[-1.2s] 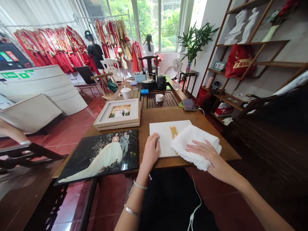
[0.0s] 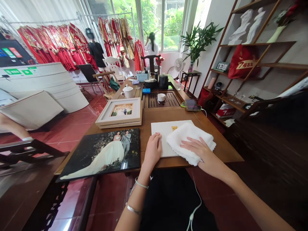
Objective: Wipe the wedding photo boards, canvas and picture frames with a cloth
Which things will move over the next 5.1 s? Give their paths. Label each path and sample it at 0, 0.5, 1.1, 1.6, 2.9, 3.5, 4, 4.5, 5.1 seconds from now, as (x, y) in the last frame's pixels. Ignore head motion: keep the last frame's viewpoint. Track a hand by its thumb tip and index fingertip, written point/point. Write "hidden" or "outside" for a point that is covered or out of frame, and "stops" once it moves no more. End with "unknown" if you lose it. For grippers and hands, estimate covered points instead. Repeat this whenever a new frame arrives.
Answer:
white cleaning cloth: (191, 142) (185, 128) (174, 125) (185, 149) (181, 149) (194, 128) (195, 131) (201, 142) (189, 122)
left hand: (160, 140)/(163, 137) (160, 141)/(163, 137) (159, 141)/(163, 137) (159, 141)/(163, 137) (158, 137)/(160, 132) (161, 141)/(162, 134) stops
right hand: (200, 159)/(179, 147) (187, 140)/(174, 131) (178, 136)/(165, 129) (201, 168)/(176, 158) (195, 165)/(172, 160) (200, 140)/(187, 131) (200, 144)/(186, 134) (211, 158)/(192, 147) (191, 133)/(180, 125)

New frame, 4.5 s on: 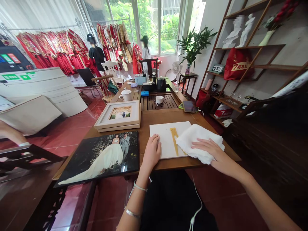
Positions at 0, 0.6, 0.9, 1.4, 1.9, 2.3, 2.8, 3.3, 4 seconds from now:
white cleaning cloth: (200, 142) (187, 123) (196, 139) (198, 144) (186, 123) (191, 135) (195, 145) (182, 123) (189, 147)
right hand: (209, 159)/(191, 148) (189, 134)/(178, 127) (203, 157)/(186, 144) (208, 163)/(188, 149) (187, 134)/(176, 127) (195, 151)/(180, 140) (204, 161)/(185, 152) (183, 135)/(172, 127) (202, 167)/(178, 156)

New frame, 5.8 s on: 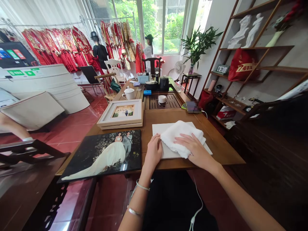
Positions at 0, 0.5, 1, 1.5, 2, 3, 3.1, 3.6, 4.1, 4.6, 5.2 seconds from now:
white cleaning cloth: (183, 138) (170, 130) (189, 155) (189, 123) (200, 141) (189, 123) (192, 127) (207, 154) (187, 137) (184, 137) (198, 115)
white wedding portrait board with yellow stand: (180, 140) (180, 140) (180, 140) (180, 140) (180, 140) (180, 140) (180, 140) (180, 140) (180, 140) (182, 138) (185, 106)
left hand: (160, 142)/(164, 139) (159, 140)/(158, 131) (161, 141)/(161, 135) (161, 142)/(162, 136) (160, 142)/(161, 136) (160, 142)/(161, 136) (160, 142)/(161, 136) (159, 142)/(159, 136) (156, 142)/(157, 133) (153, 131)/(151, 126) (174, 130)/(171, 130)
right hand: (191, 154)/(173, 144) (175, 143)/(160, 137) (205, 172)/(184, 165) (193, 135)/(182, 127) (207, 159)/(190, 148) (192, 135)/(181, 127) (195, 140)/(183, 131) (218, 174)/(198, 160) (187, 152)/(174, 140) (181, 153)/(171, 140) (190, 111)/(193, 109)

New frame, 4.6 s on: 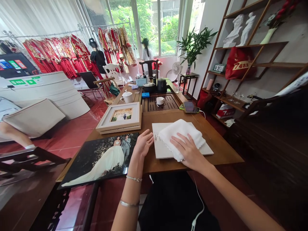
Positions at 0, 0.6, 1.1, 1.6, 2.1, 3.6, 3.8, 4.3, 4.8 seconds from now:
white cleaning cloth: (182, 138) (194, 115) (177, 124) (205, 141) (209, 146) (169, 157) (197, 155) (184, 135) (197, 161)
white wedding portrait board with yellow stand: (180, 139) (181, 107) (169, 114) (166, 117) (163, 117) stops
dark wedding photo board with bride in long gown: (105, 159) (105, 159) (105, 159) (105, 159) (105, 159) (123, 164) (142, 162) (164, 152) (164, 151)
left hand: (152, 133)/(149, 129) (172, 131)/(169, 131) (158, 122)/(159, 120) (154, 121)/(155, 120) (160, 125)/(151, 119) (103, 166)/(95, 166) (117, 163)/(111, 158) (138, 152)/(132, 146) (142, 151)/(135, 146)
right hand: (180, 154)/(170, 141) (186, 112)/(190, 110) (185, 116)/(186, 117) (213, 137)/(212, 134) (220, 143)/(218, 139) (177, 153)/(172, 157) (206, 153)/(201, 150) (194, 145)/(176, 135) (209, 174)/(189, 161)

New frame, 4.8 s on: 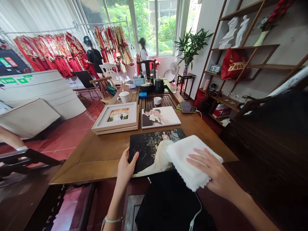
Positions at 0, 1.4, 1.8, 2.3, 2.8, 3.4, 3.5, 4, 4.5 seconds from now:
white cleaning cloth: (193, 160) (189, 137) (174, 143) (194, 143) (173, 140) (192, 139) (186, 133) (174, 153) (184, 136)
dark wedding photo board with bride in long gown: (162, 151) (169, 147) (171, 145) stops
left hand: (139, 152)/(132, 146) (150, 148)/(148, 139) (147, 146)/(147, 139) (149, 145)/(148, 138) (145, 144)/(147, 137) stops
right hand: (206, 173)/(186, 161) (192, 150)/(179, 139) (180, 157)/(163, 146) (199, 156)/(185, 145) (179, 154)/(162, 142) (200, 153)/(181, 141) (190, 145)/(175, 135) (182, 166)/(160, 154) (188, 149)/(172, 137)

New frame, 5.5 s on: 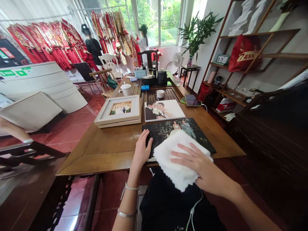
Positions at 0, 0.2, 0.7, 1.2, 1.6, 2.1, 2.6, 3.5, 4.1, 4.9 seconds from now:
white cleaning cloth: (182, 158) (194, 145) (189, 119) (204, 154) (193, 126) (194, 130) (199, 146) (193, 156) (181, 122) (192, 146)
right hand: (198, 176)/(170, 163) (203, 159)/(181, 147) (191, 130)/(181, 120) (218, 171)/(190, 154) (198, 138)/(183, 128) (198, 143)/(183, 133) (206, 162)/(186, 147) (203, 171)/(180, 159) (178, 132)/(168, 122) (200, 161)/(176, 148)

